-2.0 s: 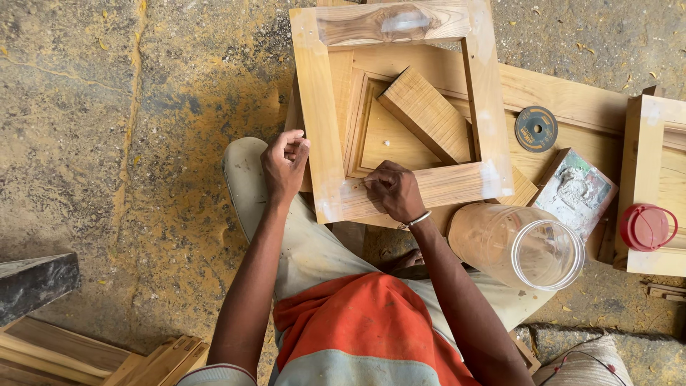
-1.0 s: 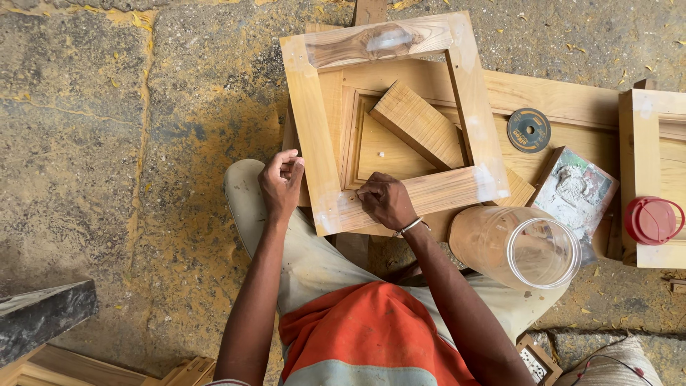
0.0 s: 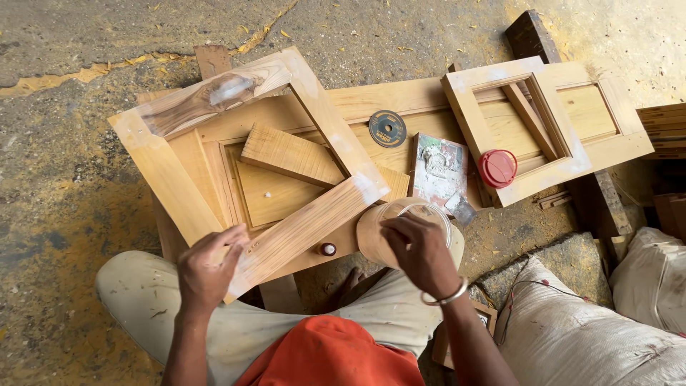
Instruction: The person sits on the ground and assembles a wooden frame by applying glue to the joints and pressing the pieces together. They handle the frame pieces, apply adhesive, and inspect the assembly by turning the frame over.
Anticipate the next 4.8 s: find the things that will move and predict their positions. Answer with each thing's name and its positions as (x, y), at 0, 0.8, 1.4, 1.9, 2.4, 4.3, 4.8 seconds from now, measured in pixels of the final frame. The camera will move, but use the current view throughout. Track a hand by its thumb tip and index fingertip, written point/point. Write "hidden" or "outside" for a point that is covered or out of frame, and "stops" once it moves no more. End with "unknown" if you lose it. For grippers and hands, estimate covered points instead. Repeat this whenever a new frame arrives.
left hand: (242, 241)/(239, 228) (177, 226)/(173, 221) (174, 229)/(169, 222) stops
right hand: (386, 234)/(385, 225) (395, 245)/(399, 240) (454, 232)/(458, 233) (280, 251)/(279, 248) (268, 252)/(265, 247) (293, 224)/(289, 211) unknown

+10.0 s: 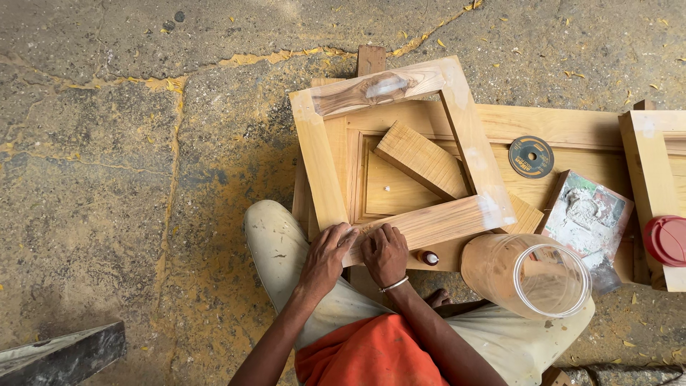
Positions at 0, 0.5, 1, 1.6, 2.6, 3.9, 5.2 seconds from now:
right hand: (368, 237)/(373, 239) (373, 235)/(378, 239) (372, 233)/(380, 237) (378, 224)/(385, 227) (385, 254)/(392, 233) (358, 262)/(370, 224) (353, 269)/(368, 231)

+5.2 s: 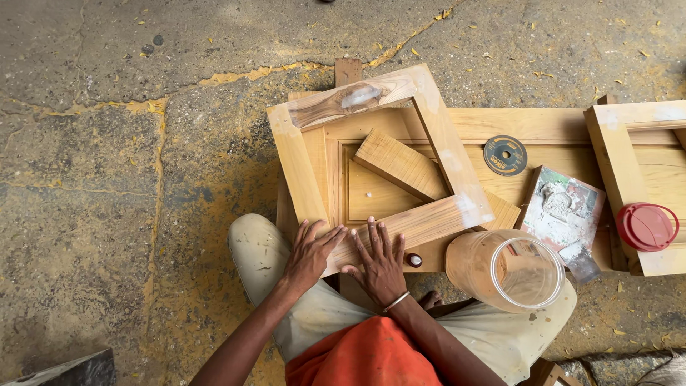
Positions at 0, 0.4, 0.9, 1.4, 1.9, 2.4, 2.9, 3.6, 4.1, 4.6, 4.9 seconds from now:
left hand: (322, 247)/(343, 226) (332, 257)/(349, 233) (323, 256)/(342, 232) (300, 258)/(320, 231) (319, 249)/(338, 226) (319, 253)/(335, 228) (322, 255)/(340, 232) (316, 257)/(337, 234) stops
right hand: (343, 268)/(355, 230) (352, 257)/(372, 220) (350, 261)/(362, 225) (343, 265)/(348, 228) (341, 266)/(347, 229) (340, 266)/(348, 227) (348, 264)/(355, 226) (341, 272)/(352, 233) (339, 276)/(350, 236) (339, 285)/(345, 244) (338, 280)/(345, 242)

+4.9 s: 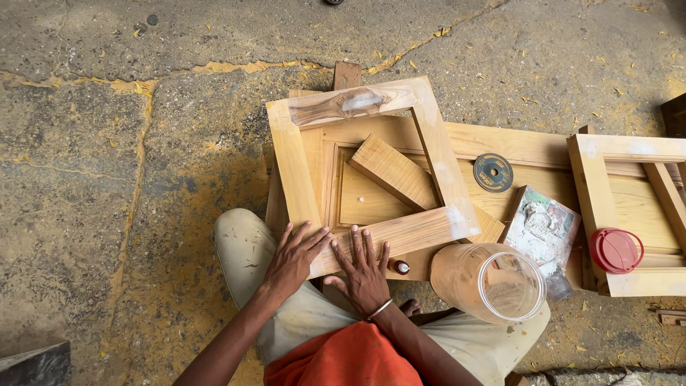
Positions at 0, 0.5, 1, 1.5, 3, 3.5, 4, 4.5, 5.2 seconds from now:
small glue bottle with white nozzle: (400, 267) (400, 267) (400, 267) (400, 267) (400, 267) (400, 267) (411, 270) (403, 278) (377, 239)
left hand: (303, 255)/(327, 235) (305, 255)/(329, 234) (305, 252)/(330, 232) (306, 252)/(330, 232) (339, 235)/(342, 218) (353, 236)/(352, 232) (345, 212)/(343, 211) (384, 263)/(381, 249) (321, 162)/(275, 143)
right hand: (325, 279)/(336, 241) (325, 282)/(332, 243) (328, 273)/(338, 235) (327, 276)/(336, 236) (425, 295)/(435, 280) (404, 284)/(417, 258) (407, 278)/(416, 262) (398, 288)/(401, 272) (380, 247)/(379, 226)

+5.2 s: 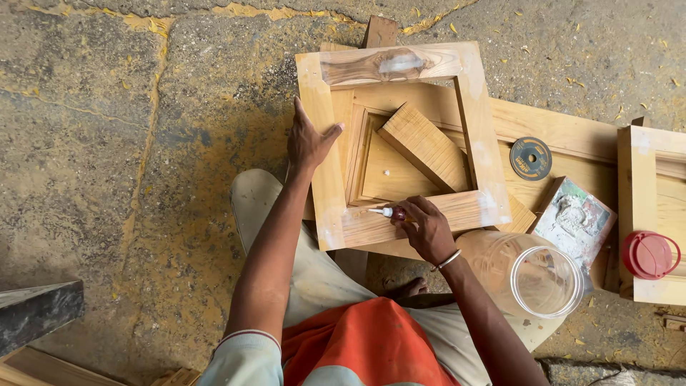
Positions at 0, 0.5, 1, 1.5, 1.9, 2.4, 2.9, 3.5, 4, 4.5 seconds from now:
right hand: (400, 223)/(402, 201) (396, 218)/(392, 201) (393, 217)/(389, 198) (395, 216)/(389, 197) (397, 214)/(391, 196) (400, 214)/(394, 194) (401, 212)/(394, 194) (403, 214)/(397, 195) (397, 210)/(389, 192) (398, 214)/(391, 196)

